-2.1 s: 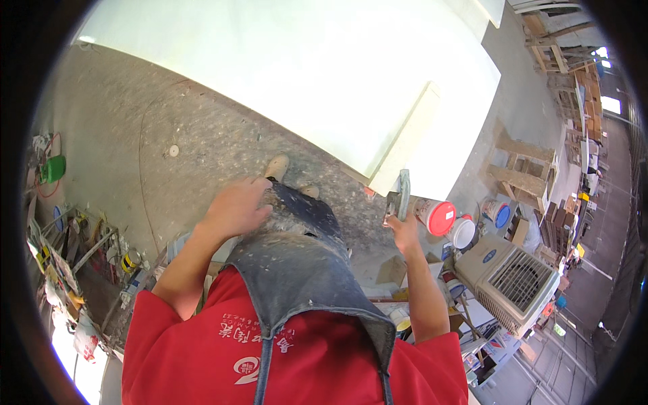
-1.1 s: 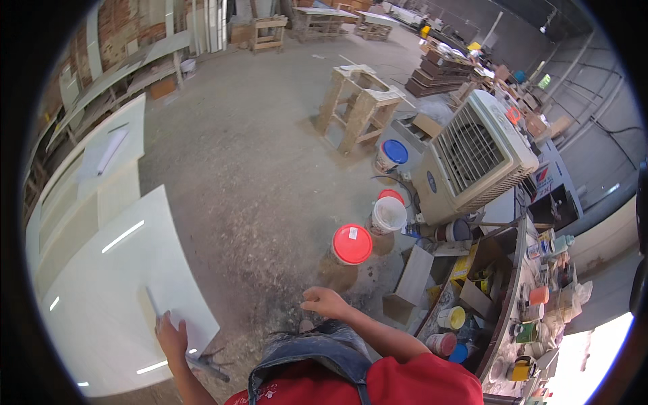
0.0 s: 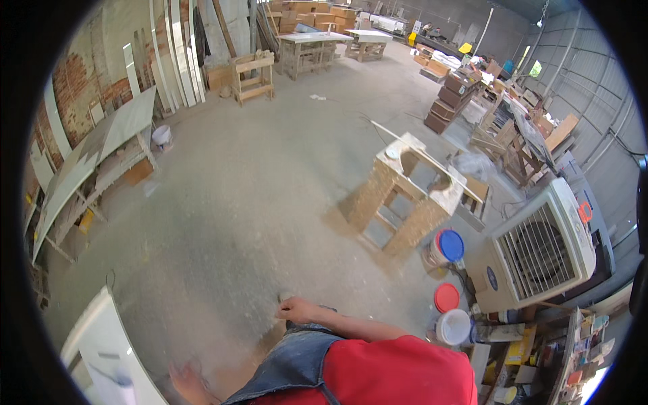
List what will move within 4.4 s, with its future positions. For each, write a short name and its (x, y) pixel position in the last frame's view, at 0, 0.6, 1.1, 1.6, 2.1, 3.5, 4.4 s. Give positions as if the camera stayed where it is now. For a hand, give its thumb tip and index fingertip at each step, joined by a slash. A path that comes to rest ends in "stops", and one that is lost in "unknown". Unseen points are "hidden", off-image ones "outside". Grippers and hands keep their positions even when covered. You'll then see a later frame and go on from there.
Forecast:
long narrow stone strip: hidden (93, 341) (93, 341) (93, 341) (86, 339) (93, 323) hidden
left hand: (185, 368)/(172, 362) (108, 319)/(104, 327) (99, 312)/(103, 329) (85, 317)/(93, 325) (78, 319)/(83, 324) (100, 302)/(113, 305) (104, 307)/(109, 311)
right hand: (278, 315)/(279, 315) (175, 206)/(179, 211) (121, 195)/(124, 197) (64, 252)/(66, 255) (60, 290)/(62, 292) (61, 331)/(67, 335) (63, 331)/(67, 337)

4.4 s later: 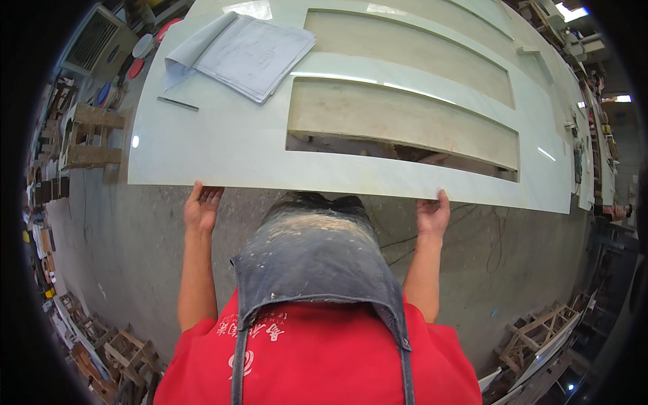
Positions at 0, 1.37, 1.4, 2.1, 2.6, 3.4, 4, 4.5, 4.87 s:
large white stone slab with two rectangular cutouts: (405, 74) (384, 77) (383, 77) (394, 81) (422, 93) (472, 107) stops
L-shaped stone edge piece: hidden hidden hidden hidden (540, 57) (540, 57) (540, 57) (540, 57) (518, 45)
L-shaped stone edge piece: hidden hidden hidden hidden (537, 58) (537, 58) (537, 58) (537, 58) (516, 46)
left hand: (195, 182)/(205, 179) (150, 178)/(164, 176) (147, 178)/(161, 175) (155, 116)/(140, 115) (129, 105)/(119, 115) (399, 138)/(399, 112) (520, 168)/(522, 150) (526, 157)/(525, 139) (528, 157)/(523, 140)
right hand: (440, 191)/(438, 182) (448, 192)/(442, 182) (448, 193)/(441, 182) (436, 199)/(432, 192) (415, 190)/(406, 184) (431, 296)/(430, 288) (534, 254)/(531, 250) (551, 95)/(549, 92) (528, 64)/(529, 64)

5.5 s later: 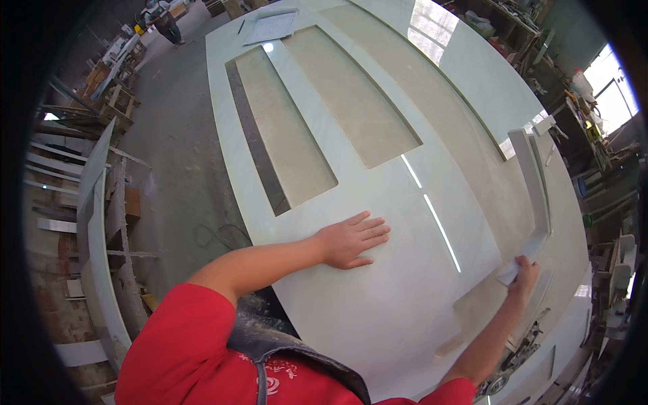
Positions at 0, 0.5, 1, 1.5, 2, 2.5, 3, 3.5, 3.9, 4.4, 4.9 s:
L-shaped stone edge piece: (540, 197) (360, 171) (288, 133) (290, 152) (291, 152) (286, 129) (284, 143) (283, 160) stops
L-shaped stone edge piece: (533, 197) (354, 172) (283, 133) (286, 149) (288, 146) (282, 124) (280, 138) (277, 155) stops
metal spring clamp: (535, 333) (535, 333) (535, 333) (535, 333) (535, 333) (535, 333) (535, 333) (540, 323) (480, 282) (275, 104) (310, 96)
bunch of metal spring clamps: (529, 342) (529, 342) (529, 342) (529, 342) (529, 342) (529, 342) (521, 338) (546, 378) (491, 361) (402, 266) (372, 262)
left hand: (370, 259)/(386, 236) (365, 173)/(375, 171) (309, 133)/(313, 136) (302, 160)/(307, 162) (294, 159)/(304, 159) (272, 133)/(281, 117) (522, 295)/(536, 293) (532, 320)/(530, 316) (440, 271)/(442, 265) (268, 115)/(270, 109) (308, 101)/(313, 95)
right hand: (518, 257)/(523, 256) (322, 243)/(352, 255) (243, 165)/(262, 170) (244, 186)/(259, 187) (358, 336)/(370, 330) (520, 357)/(529, 359) (510, 341)/(520, 341) (538, 374)/(547, 373) (470, 369)/(492, 356) (402, 276)/(429, 257) (351, 310)/(378, 314)

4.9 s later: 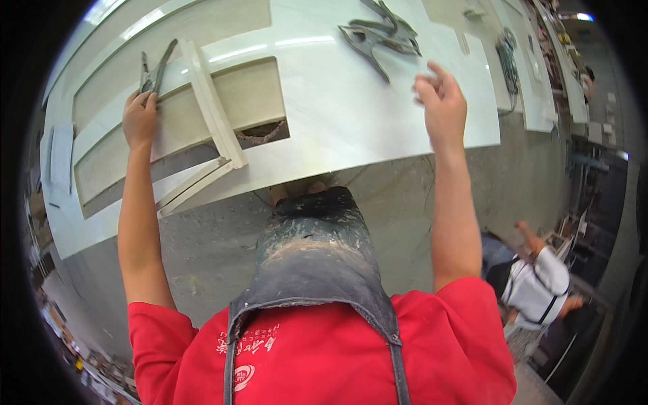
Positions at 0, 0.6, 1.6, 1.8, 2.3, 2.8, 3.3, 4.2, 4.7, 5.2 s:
large white stone slab with two rectangular cutouts: (192, 69) (192, 69) (192, 69) (192, 69) (192, 69) (192, 69) (169, 71) (164, 79) stops
L-shaped stone edge piece: (223, 122) (223, 122) (223, 122) (223, 122) (223, 122) (223, 122) (223, 122) (223, 122) (223, 110) (254, 115)
L-shaped stone edge piece: (215, 126) (215, 126) (215, 126) (215, 126) (215, 126) (215, 126) (215, 126) (215, 126) (220, 110) (224, 109)
left hand: (152, 95)/(147, 91) (119, 212)/(109, 205) (167, 232)/(167, 229) (170, 227)/(170, 224) (176, 251)/(173, 247) (144, 237)/(154, 232) (125, 204)/(136, 196) (136, 210)/(150, 201) (168, 203)/(162, 190) (180, 200)/(181, 184)
right hand: (420, 84)/(428, 67) (309, 198)/(319, 168) (286, 261)/(283, 242) (308, 273)/(297, 266) (324, 155)/(328, 162) (307, 172)/(298, 167) (289, 152)/(292, 144) (303, 155)/(300, 148) (250, 156)/(263, 152) (258, 165)/(272, 164)

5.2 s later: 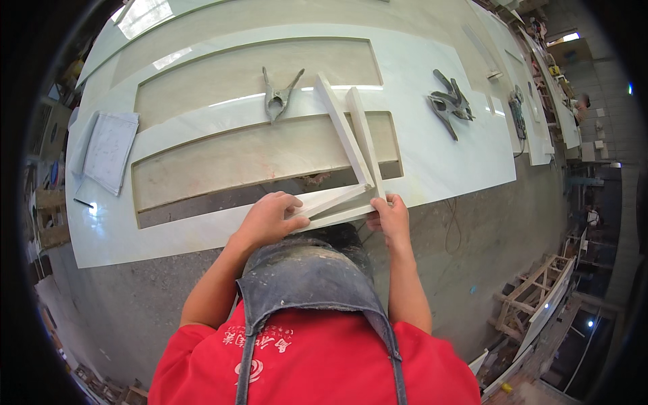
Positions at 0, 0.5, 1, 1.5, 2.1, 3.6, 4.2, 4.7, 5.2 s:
L-shaped stone edge piece: (370, 157) (404, 171) (285, 241) (231, 323) (169, 327) (87, 222) (86, 217) (89, 220) (92, 217)
bunch of metal spring clamps: (450, 103) (450, 103) (450, 103) (437, 100) (277, 124) (111, 207) stops
left hand: (305, 222)/(298, 209) (324, 218)/(323, 185) (282, 233)/(290, 194) (240, 325)/(230, 299) (188, 331)/(189, 319) (92, 246)/(86, 235) (90, 238)/(85, 234) (95, 270)/(90, 249) (99, 264)/(96, 253)
right hand: (374, 197)/(379, 198) (413, 215)/(418, 207) (431, 165)/(431, 149) (447, 101)/(443, 98) (297, 128)/(276, 119) (103, 264)/(102, 253) (101, 283)/(102, 275) (84, 249)/(85, 226) (85, 242)/(87, 218)

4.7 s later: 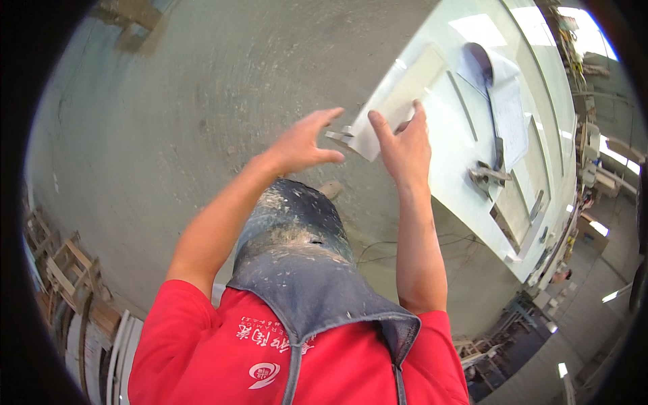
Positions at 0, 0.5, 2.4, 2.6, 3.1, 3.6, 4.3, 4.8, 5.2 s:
L-shaped stone edge piece: (405, 96) (403, 95) (375, 95) (375, 93) (369, 82) (363, 64) (362, 64) (358, 94) (357, 95)
metal spring clamp: hidden hidden hidden hidden hidden (492, 164) (445, 253) (335, 141) (327, 133)
left hand: (343, 154)/(340, 109) (355, 153)/(363, 134) (343, 136)/(344, 124) (343, 135)/(342, 122) (333, 128)/(330, 115) (322, 119)/(320, 107) (323, 116)/(320, 105) (332, 120)/(334, 117) (328, 121)/(336, 116)
right hand: (379, 120)/(416, 107) (378, 109)/(420, 98) (410, 168)/(409, 169) (408, 167)/(408, 164) (402, 162)/(401, 152) (465, 193)/(491, 176) (412, 245)/(441, 231) (344, 154)/(356, 141) (343, 141)/(350, 132)

